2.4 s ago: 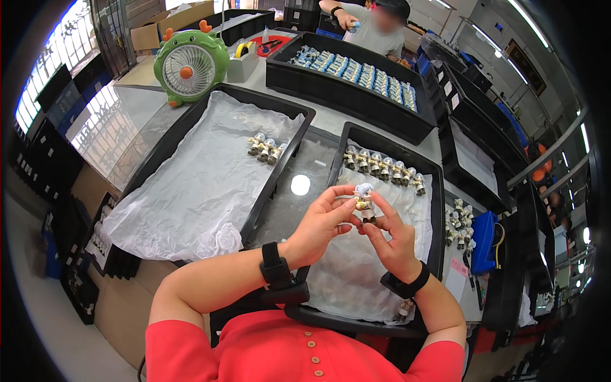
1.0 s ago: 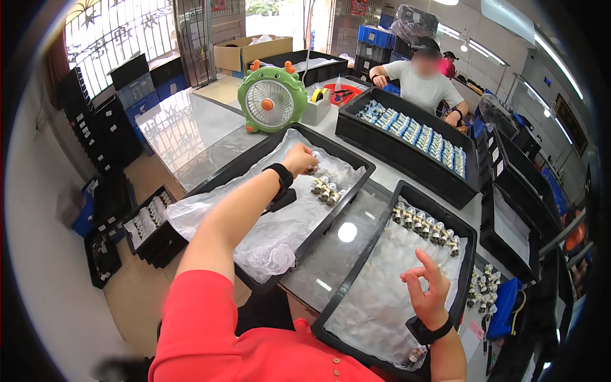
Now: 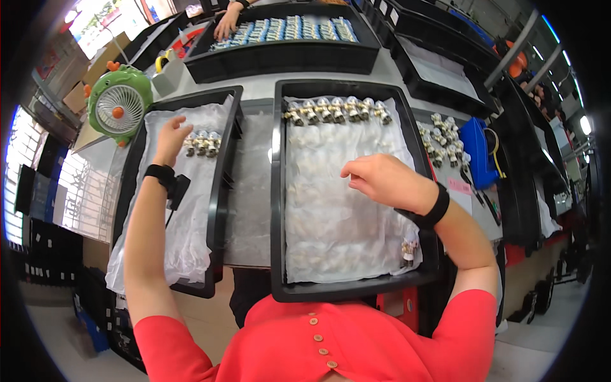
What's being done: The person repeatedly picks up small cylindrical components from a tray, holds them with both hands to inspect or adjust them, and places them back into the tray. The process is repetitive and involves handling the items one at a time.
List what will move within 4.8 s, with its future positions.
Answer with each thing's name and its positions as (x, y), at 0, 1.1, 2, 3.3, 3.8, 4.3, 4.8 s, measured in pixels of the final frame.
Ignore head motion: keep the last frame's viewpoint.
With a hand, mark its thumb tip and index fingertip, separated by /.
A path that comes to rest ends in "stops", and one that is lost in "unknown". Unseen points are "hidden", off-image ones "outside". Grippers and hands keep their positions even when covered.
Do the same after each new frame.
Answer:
small white-haired figurine: (408, 252) (329, 178) (307, 180) (315, 170) stops
left hand: (191, 126)/(185, 118) (317, 155)/(344, 158) (303, 170)/(314, 159) (297, 163)/(312, 140) (293, 161)/(309, 140) (292, 160)/(309, 142) (294, 161)/(311, 144)
right hand: (354, 182)/(347, 175) (333, 196)/(328, 165) (314, 207)/(307, 153) (321, 198)/(314, 143) (322, 198)/(319, 143) stops

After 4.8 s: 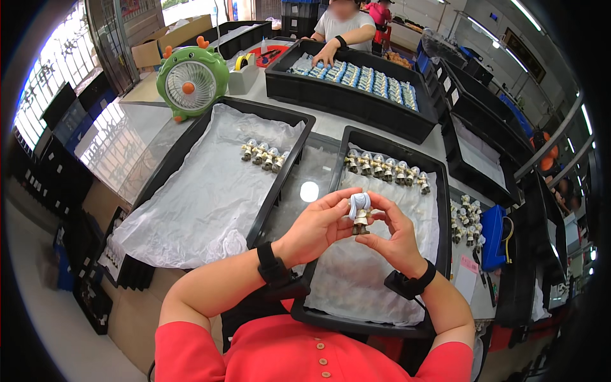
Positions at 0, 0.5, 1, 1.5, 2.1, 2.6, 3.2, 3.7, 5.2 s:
left hand: (347, 201)/(363, 191) (344, 199)/(358, 192) (341, 194)/(349, 190) (345, 196)/(348, 189) (345, 198)/(351, 187) (355, 210)/(357, 186) (366, 230)/(363, 198) (365, 233)/(365, 203) (351, 206)/(360, 191)
right hand: (358, 240)/(369, 195) (359, 233)/(376, 195) (366, 224)/(379, 200) (371, 221)/(371, 194) (370, 221)/(372, 192) (370, 221)/(371, 192) (371, 218)/(369, 208) (372, 221)/(371, 208) (361, 236)/(373, 193)

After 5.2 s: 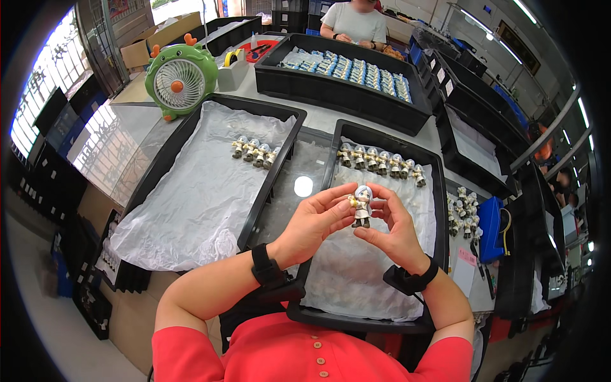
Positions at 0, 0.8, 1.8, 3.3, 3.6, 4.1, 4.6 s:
small white-haired figurine: (362, 205) (360, 211) (361, 217) (222, 134) (222, 137) (233, 112) (221, 140)
left hand: (345, 202)/(354, 186) (350, 206)/(357, 189) (349, 203)/(370, 194) (226, 138)/(223, 127) (225, 142)/(221, 131) (235, 123)/(229, 91) (225, 143)/(217, 137)
right hand: (356, 233)/(368, 188) (353, 235)/(369, 189) (349, 243)/(373, 187) (371, 222)/(392, 175) (375, 219)/(392, 177) (372, 219)/(385, 182) (376, 214)/(384, 186)

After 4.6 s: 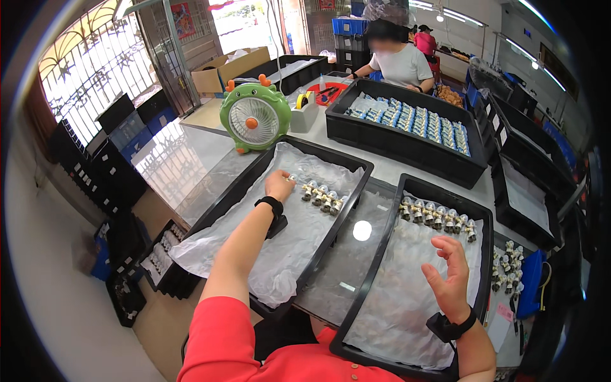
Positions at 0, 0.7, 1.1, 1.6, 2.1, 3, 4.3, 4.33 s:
small white-haired figurine: (418, 211) (418, 211) (418, 211) (430, 208) (413, 252) (411, 256) (408, 260) (407, 260)
left hand: (293, 183)/(286, 176) (299, 184)/(296, 178) (345, 191)/(346, 178) (400, 260)/(401, 234) (413, 268)/(414, 228) (399, 250)/(406, 233) (401, 260)/(406, 245) (402, 264)/(408, 247)
right hand: (425, 268)/(435, 242) (423, 262)/(426, 245) (420, 223)/(427, 217) (423, 220)/(425, 220) (408, 271)/(412, 267) (403, 278)/(420, 236) (401, 280)/(417, 246) (402, 279)/(415, 248)

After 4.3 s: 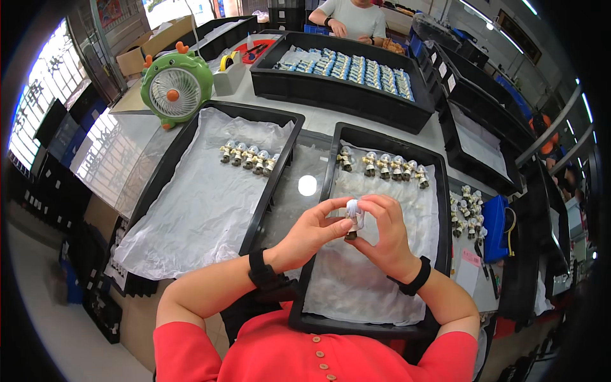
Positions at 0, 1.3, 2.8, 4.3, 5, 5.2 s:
small white-haired figurine: (353, 218) (349, 222) (343, 214) (351, 220) (222, 120) (209, 130)
left hand: (349, 221)/(353, 202) (342, 210)/(360, 204) (333, 204)/(350, 205) (343, 215)/(356, 203) (238, 108)/(241, 106) (221, 131)/(216, 123)
right hand: (352, 237)/(361, 203) (345, 248)/(357, 200) (351, 239)/(364, 221) (364, 221)/(365, 209) (372, 215)/(371, 208) (371, 215)/(371, 209)

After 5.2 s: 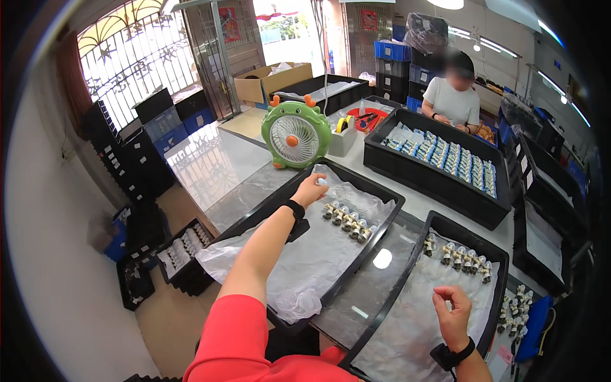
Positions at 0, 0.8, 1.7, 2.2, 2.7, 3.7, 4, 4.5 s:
small white-haired figurine: (322, 185) (321, 203) stops
left hand: (328, 187)/(324, 178) (325, 201)/(323, 194) (314, 193)/(314, 184) (377, 204)/(383, 198) unknown
right hand: (436, 297)/(438, 292) (435, 298)/(436, 294) (431, 297)/(432, 292) (421, 301)/(421, 296) (418, 302)/(417, 298) (425, 259)/(435, 250) (428, 250)/(434, 252) (423, 251)/(434, 247)

